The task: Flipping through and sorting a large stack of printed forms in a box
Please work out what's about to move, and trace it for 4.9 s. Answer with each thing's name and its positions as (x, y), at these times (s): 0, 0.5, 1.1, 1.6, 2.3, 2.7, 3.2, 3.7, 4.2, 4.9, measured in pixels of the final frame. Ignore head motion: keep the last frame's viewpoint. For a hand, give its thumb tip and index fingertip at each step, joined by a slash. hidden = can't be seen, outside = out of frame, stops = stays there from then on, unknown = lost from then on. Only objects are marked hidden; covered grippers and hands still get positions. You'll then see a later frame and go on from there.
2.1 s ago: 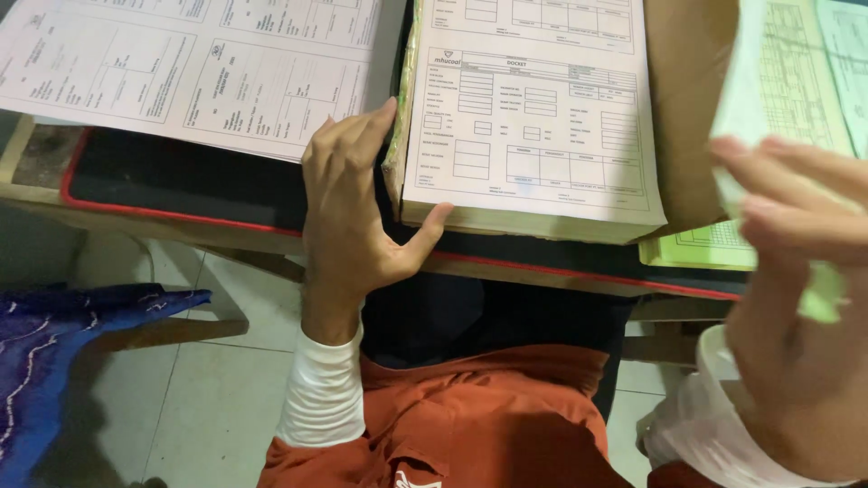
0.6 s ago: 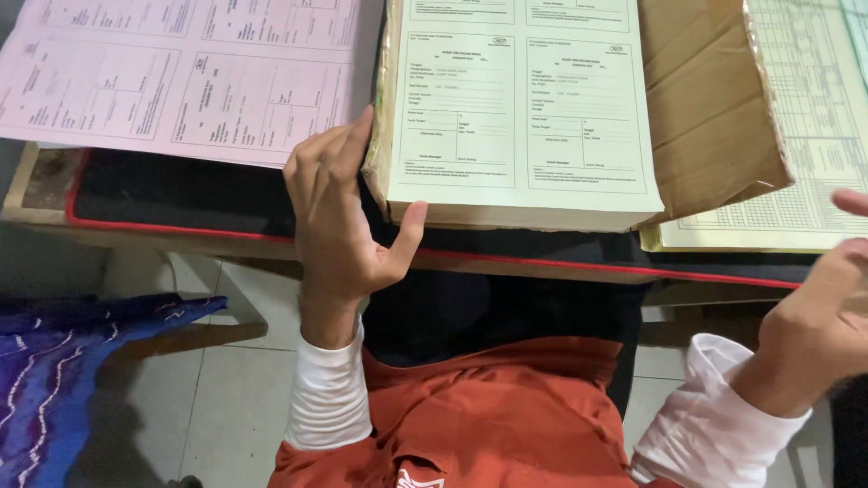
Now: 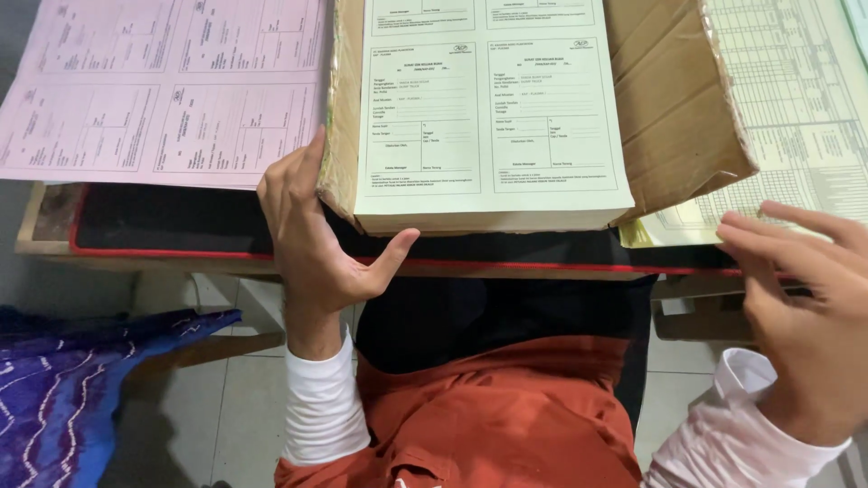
yellow sheet with dense tables: (793, 115) (713, 104) (540, 79) (439, 99) (432, 90) stops
pink receipt form sheet: (163, 81) (163, 81) (163, 81) (163, 81) (163, 81) (163, 81) (163, 81) (174, 86) (76, 87) (434, 140)
open cardboard box: (518, 119) (518, 119) (518, 119) (518, 119) (527, 96) (515, 89) (557, 86) (562, 84) (544, 83) (472, 107)
left hand: (418, 228)/(316, 140) (423, 229)/(321, 139) (421, 219)/(326, 134) (437, 249)/(330, 129) (418, 214)/(330, 144) (437, 234)/(346, 145) (282, 171)/(287, 143) (259, 168)/(279, 140) (150, 153)/(143, 144) (503, 340)/(508, 345)

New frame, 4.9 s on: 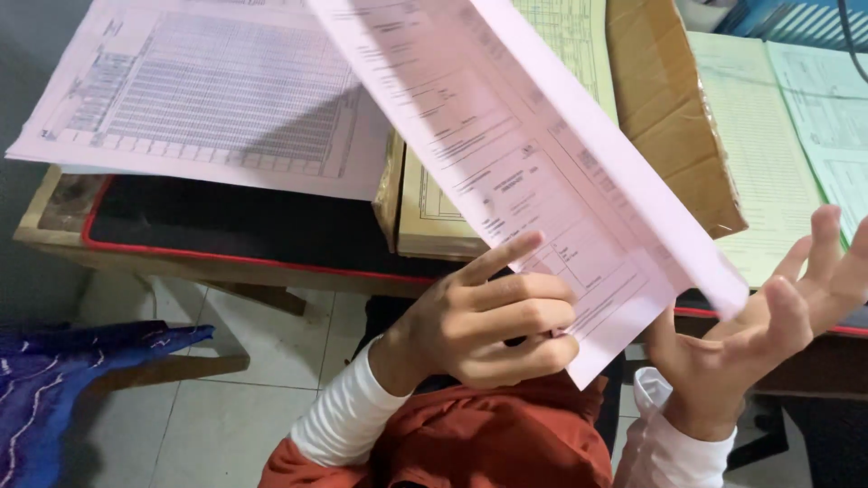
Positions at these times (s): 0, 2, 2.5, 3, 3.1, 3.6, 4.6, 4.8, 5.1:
pink receipt form sheet: (536, 169) (510, 120) (510, 120) (510, 120) (510, 120) hidden hidden hidden hidden
green sheet with two tables: (830, 122) (830, 122) (742, 128) (668, 133) (646, 138) (513, 128) (507, 113) stops
yellow ruled form sheet: (753, 149) (753, 149) (753, 149) (753, 149) (753, 149) (753, 149) (753, 149) (753, 149) (734, 160)
left hand: (563, 337)/(556, 347) (452, 228)/(396, 156) (451, 228)/(399, 155) (454, 232)/(401, 154) (454, 234)/(401, 155) (485, 263)/(404, 151) (457, 236)/(397, 152) (447, 231)/(384, 147) (442, 233)/(382, 149)

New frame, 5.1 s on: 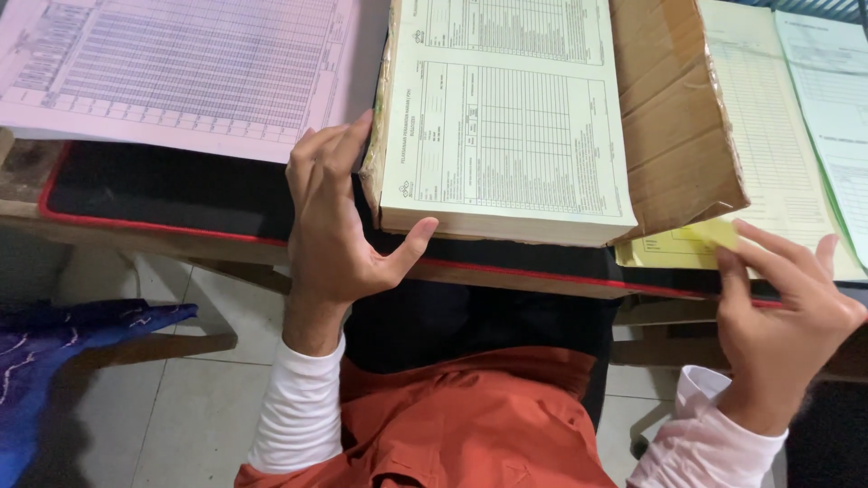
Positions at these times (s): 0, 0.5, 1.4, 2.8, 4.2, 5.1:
yellow ruled form sheet: (762, 142) (844, 135) (531, 111) (525, 118) (525, 118) hidden
pink sheet with blue grid: (183, 65) (183, 65) (183, 65) (208, 87) (539, 192) (515, 111)
open cardboard box: (536, 125) (536, 125) (536, 125) (536, 125) (536, 125) (540, 142)
left hand: (435, 220)/(368, 127) (454, 224)/(385, 129) (471, 276)/(392, 140) (240, 145)/(269, 124) (450, 285)/(459, 304) (438, 227)/(365, 155)
right hand: (741, 251)/(730, 243) outside (527, 259)/(577, 222) (614, 230)/(656, 177) (666, 269)/(699, 261) (595, 232)/(767, 156)

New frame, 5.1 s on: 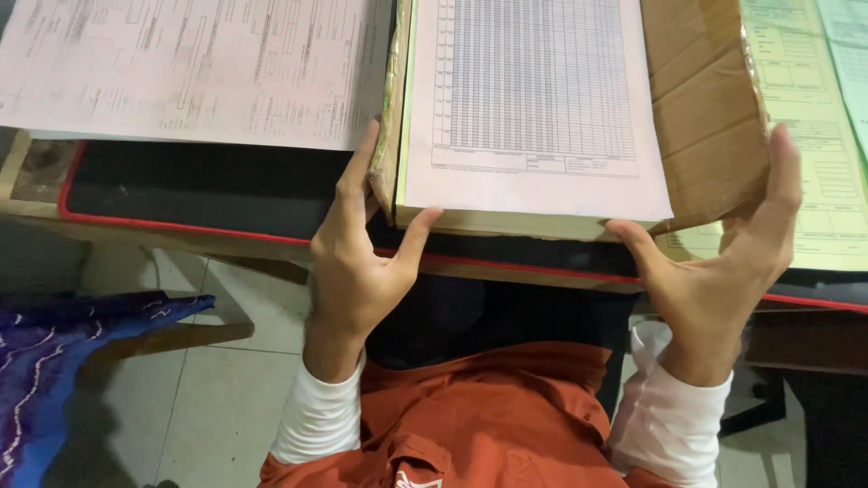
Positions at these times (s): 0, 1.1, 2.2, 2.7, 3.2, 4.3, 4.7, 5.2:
green travel form sheet: (849, 61) (849, 61) hidden hidden (604, 141) (541, 92) stops
yellow docket form sheet: (814, 129) (814, 129) (814, 129) (814, 129) (814, 129) (821, 151) (827, 152) (841, 156)
left hand: (445, 215)/(367, 138) (450, 215)/(391, 142) (429, 209)/(385, 141) (434, 213)/(389, 144) stops

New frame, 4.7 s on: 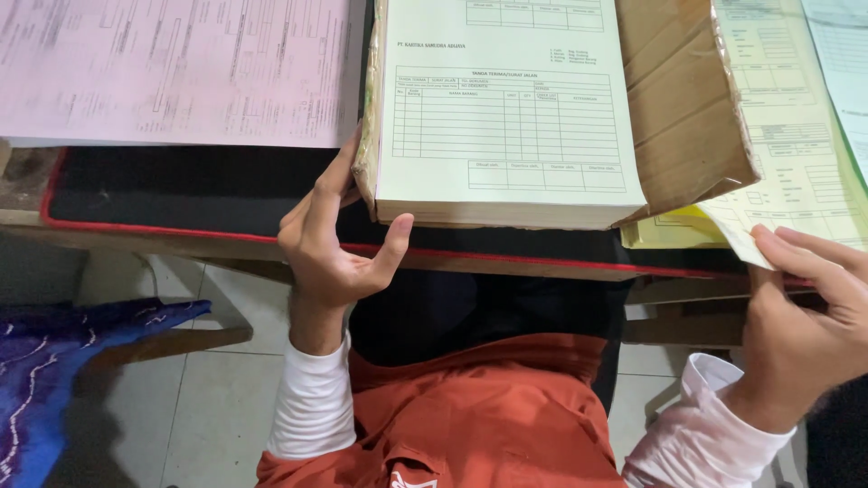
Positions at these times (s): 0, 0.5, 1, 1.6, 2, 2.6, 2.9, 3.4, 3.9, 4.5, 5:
yellow docket form sheet: (787, 129) (802, 132) (679, 114) (480, 113) (514, 99) (507, 84) stops
pink sheet with faint boxes: (170, 68) (170, 68) (170, 68) (170, 68) (170, 68) (170, 68) (170, 68) (170, 68) (154, 83) (144, 87) (456, 113)
open cardboard box: (536, 115) (536, 115) (536, 115) (536, 115) (536, 115) (536, 115) (536, 115) (527, 114) (536, 105) (543, 99) (405, 178)
left hand: (407, 211)/(354, 148) (410, 222)/(359, 145) (413, 220)/(363, 142) (437, 254)/(359, 145) (435, 226)/(358, 143) (420, 201)/(359, 145) (419, 197)/(364, 145) (416, 205)/(361, 148) (275, 167)/(295, 105) (283, 159)/(259, 156) (510, 263)/(523, 254)
right hand: (767, 237)/(766, 235) (816, 211)/(816, 208) (759, 221)/(689, 222) (466, 227)/(455, 198) (587, 203)/(672, 99) (655, 187)/(759, 127) (668, 191)/(824, 147) (582, 205)/(722, 123) (593, 209)/(726, 135) (598, 203)/(673, 182) (607, 216)/(679, 169)

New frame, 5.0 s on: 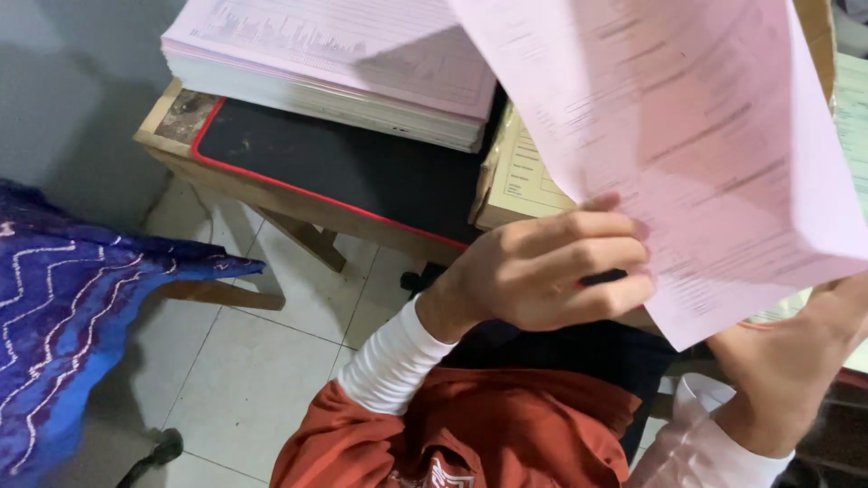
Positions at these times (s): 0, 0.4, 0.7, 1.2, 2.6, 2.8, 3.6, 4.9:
pink sheet with faint boxes: (678, 136) (709, 158) (682, 140) (666, 131) (689, 113) (689, 113) (689, 113) hidden
green travel form sheet: outside outside outside outside hidden outside outside (656, 105)
open cardboard box: (505, 190) (652, 152) (661, 156) (661, 156) (670, 160) (670, 160) (670, 160) (679, 134)
left hand: (634, 284)/(646, 278) (556, 223)/(565, 232) (497, 237)/(492, 201) (541, 229)/(485, 145) (543, 223)/(500, 131) (544, 224)/(502, 134) (538, 236)/(499, 138) (534, 218)/(487, 135)
right hand: (699, 269)/(791, 240) (680, 335)/outside (672, 291)/(865, 214) (670, 262)/(848, 209) unknown

